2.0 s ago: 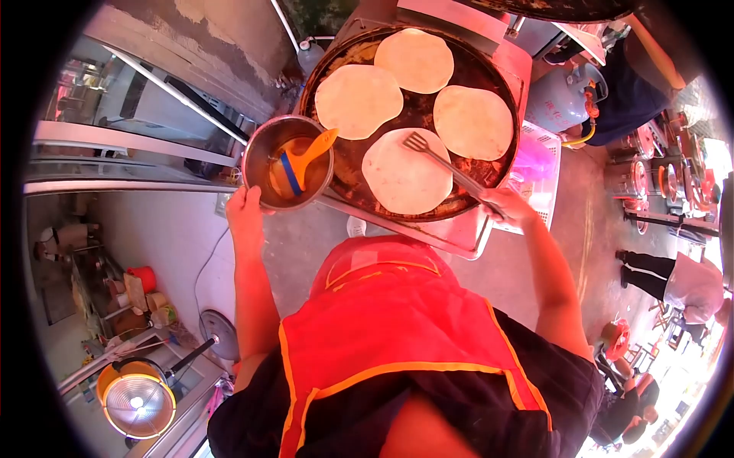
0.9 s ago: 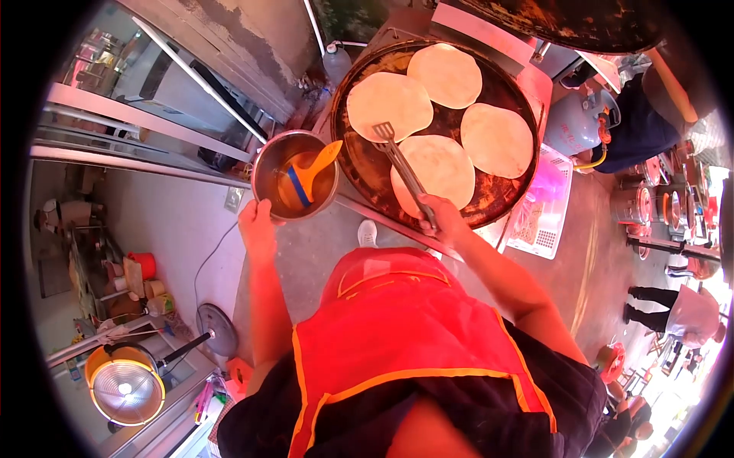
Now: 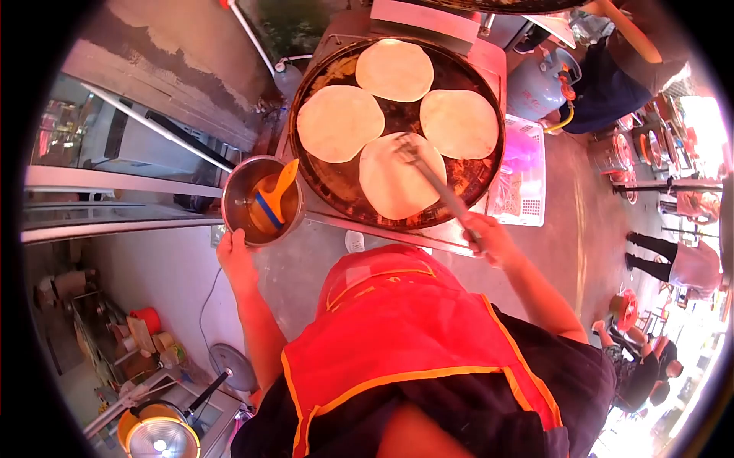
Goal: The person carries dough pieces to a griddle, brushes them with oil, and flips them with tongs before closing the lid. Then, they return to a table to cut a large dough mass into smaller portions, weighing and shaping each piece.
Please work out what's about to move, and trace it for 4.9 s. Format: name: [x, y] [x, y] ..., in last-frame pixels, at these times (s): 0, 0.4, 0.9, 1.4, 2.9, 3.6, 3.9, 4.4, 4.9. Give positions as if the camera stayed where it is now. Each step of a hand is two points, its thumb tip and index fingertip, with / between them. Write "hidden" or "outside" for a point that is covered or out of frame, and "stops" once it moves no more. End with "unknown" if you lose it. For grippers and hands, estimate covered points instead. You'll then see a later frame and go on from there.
metal tongs: [438, 185] [489, 193] [475, 179] [413, 136] hidden hidden hidden hidden hidden
metal oil pot: [263, 200] [286, 187] [302, 177] [280, 183] [373, 167] [374, 157] [355, 149] [293, 155] [252, 167]
orange-handled oil brush: [275, 198] [275, 198] [275, 198] [275, 198] [275, 198] [397, 151] [428, 123] [456, 86] [381, 53]
left hand: [239, 229]/[246, 231] [255, 213]/[263, 213] [269, 204]/[276, 206] [250, 210]/[259, 212] [339, 185]/[341, 186] [338, 169]/[342, 179] [319, 163]/[323, 173] [264, 176]/[272, 182] [228, 189]/[236, 189]
right hand: [463, 219]/[460, 227] [498, 213]/[494, 220] [491, 210]/[486, 221] [419, 152]/[418, 160] [466, 182]/[484, 146] [426, 147]/[421, 142] [466, 119]/[453, 119] [474, 81]/[469, 90] [373, 53]/[373, 51]

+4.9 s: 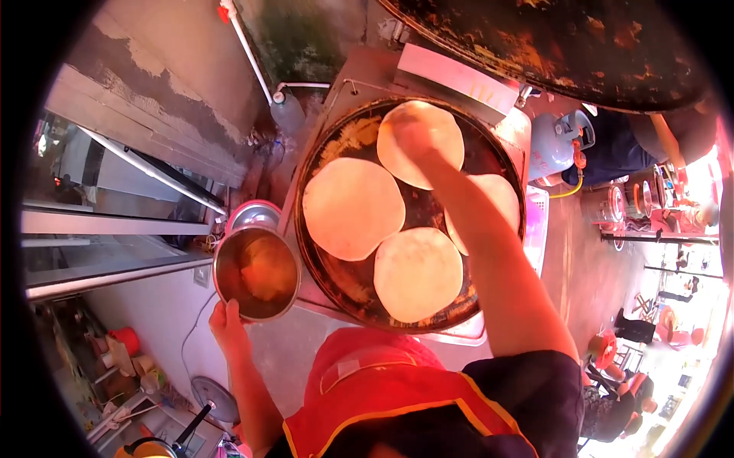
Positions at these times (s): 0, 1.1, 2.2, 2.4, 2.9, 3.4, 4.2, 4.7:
metal oil pot: [256, 273] [240, 261] [282, 286] [276, 293] [278, 300] [282, 303] [284, 285] [233, 295]
orange-handled oil brush: [407, 119] [529, 201] [366, 256] [462, 225] [479, 258] [519, 225] [386, 200] [367, 150]
left hand: [231, 301]/[239, 299] [214, 285]/[222, 284] [252, 316]/[260, 313] [248, 323]/[257, 321] [252, 331]/[259, 329] [255, 334]/[263, 334] [255, 308]/[261, 312] [214, 321]/[222, 322]
right hand: [400, 122]/[400, 118] [532, 192]/[530, 196] [394, 284]/[393, 278] [461, 242]/[460, 242] [495, 268]/[492, 276] [535, 227]/[531, 229] [393, 228]/[384, 226] [349, 172]/[352, 168]

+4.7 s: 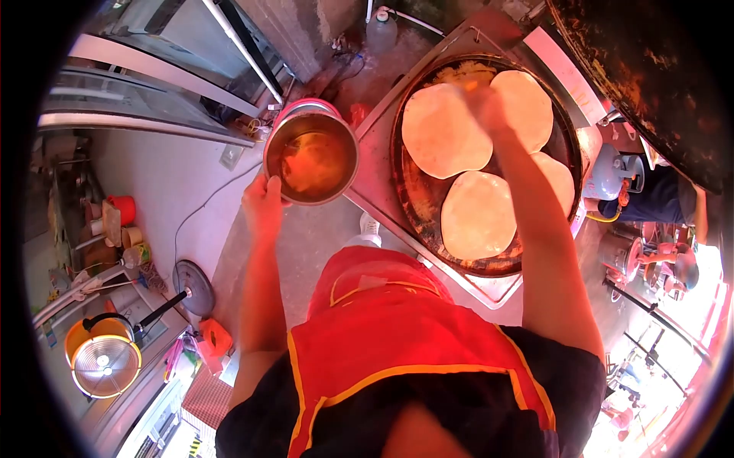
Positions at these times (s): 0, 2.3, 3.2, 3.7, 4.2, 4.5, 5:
metal oil pot: [311, 157] [273, 170] [239, 236] [210, 239] [167, 276] [140, 275] [91, 257]
orange-handled oil brush: [470, 92] [85, 289] stops
hinged griddle lid: [648, 74] [662, 62] [659, 34] [606, 160] [523, 161] [523, 161] hidden
left hand: [275, 177]/[282, 183] [238, 192]/[244, 190] [218, 280]/[226, 283] [191, 271]/[200, 266] [157, 300]/[164, 300] [135, 299]/[141, 301] [88, 276]/[91, 275]

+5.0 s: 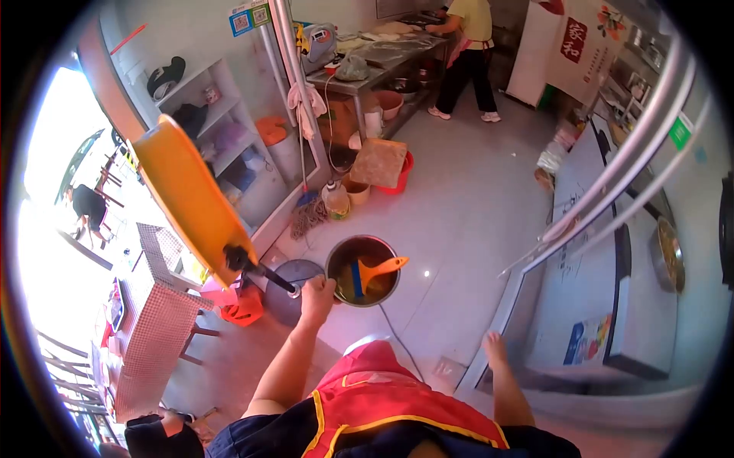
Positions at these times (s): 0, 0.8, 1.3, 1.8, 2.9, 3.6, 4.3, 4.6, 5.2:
metal oil pot: [362, 270] [380, 99] [333, 67] [318, 67] [327, 58] stops
white digital kitchen scale: hidden [346, 36] [346, 36] [346, 36] [346, 34] [377, 47] [376, 40] stops
left hand: [331, 281]/[333, 290] [369, 102]/[371, 107] [331, 71]/[332, 75] [319, 72]/[320, 76] [369, 62]/[366, 61] [367, 65]/[361, 63] [375, 50]/[368, 49] stops
right hand: [483, 341]/[485, 336] [521, 220]/[524, 224] [480, 94]/[479, 96] [456, 77]/[455, 79] [350, 38]/[351, 39] [389, 54]/[390, 56] [365, 35]/[364, 35] [358, 42]/[356, 42] [356, 28]/[354, 28]

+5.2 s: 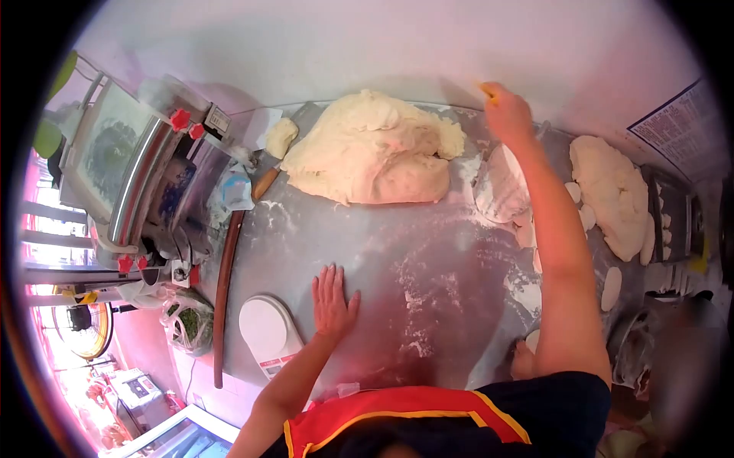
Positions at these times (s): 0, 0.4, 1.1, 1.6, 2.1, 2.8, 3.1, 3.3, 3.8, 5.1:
yellow dough scraper: [490, 92] [492, 175] [469, 139] [403, 135] [453, 264] [514, 321] [503, 340] [498, 344] [498, 218] [485, 178]
left hand: [358, 292]/[342, 266] [406, 132]/[401, 105] [407, 135]/[402, 112] [402, 145]/[395, 115] [426, 210]/[423, 171] [468, 295]/[475, 270] [435, 280]/[440, 252] [446, 341]/[461, 316] [433, 204]/[433, 174] [408, 228]/[417, 217]
right hand: [492, 105]/[490, 92] [500, 150]/[503, 143] [464, 112]/[466, 109] [417, 151]/[420, 140] [459, 283]/[468, 265] [519, 324]/[528, 319] [511, 336]/[522, 327] [500, 345]/[510, 336] [506, 244]/[512, 224] [474, 187]/[475, 173]

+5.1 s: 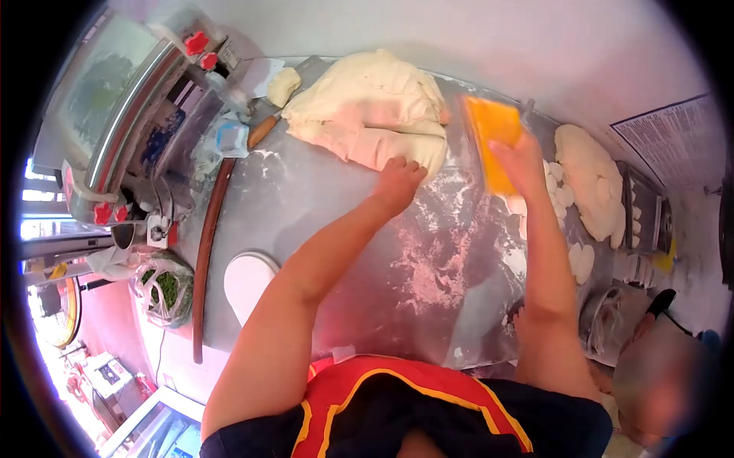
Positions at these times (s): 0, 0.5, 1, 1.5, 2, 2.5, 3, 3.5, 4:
yellow dough scraper: [493, 143] [429, 176] [479, 180] [372, 176] [404, 170] [361, 153] [390, 189] [329, 133] [367, 173]
cut dough piece: hidden hidden hidden [372, 201] [362, 274] [363, 281] stops
cut dough piece: hidden hidden hidden hidden hidden [386, 176] [396, 252] stops
cut dough piece: hidden hidden hidden hidden hidden hidden hidden [345, 154] [352, 178]
left hand: [413, 183]/[422, 173] [414, 171]/[418, 154] [362, 229]/[376, 214] [379, 223]/[390, 202] [363, 293]/[373, 278] [372, 172]/[355, 169] [383, 245]/[373, 237] [351, 152]/[338, 155] [350, 191]/[338, 181]
right hand: [488, 147]/[488, 136] [430, 162]/[431, 156] [482, 182]/[488, 163] [391, 183]/[392, 171] [416, 179]/[417, 166] [382, 154]/[381, 144] [403, 187]/[404, 176] [348, 135]/[348, 125] [384, 173]/[385, 159]

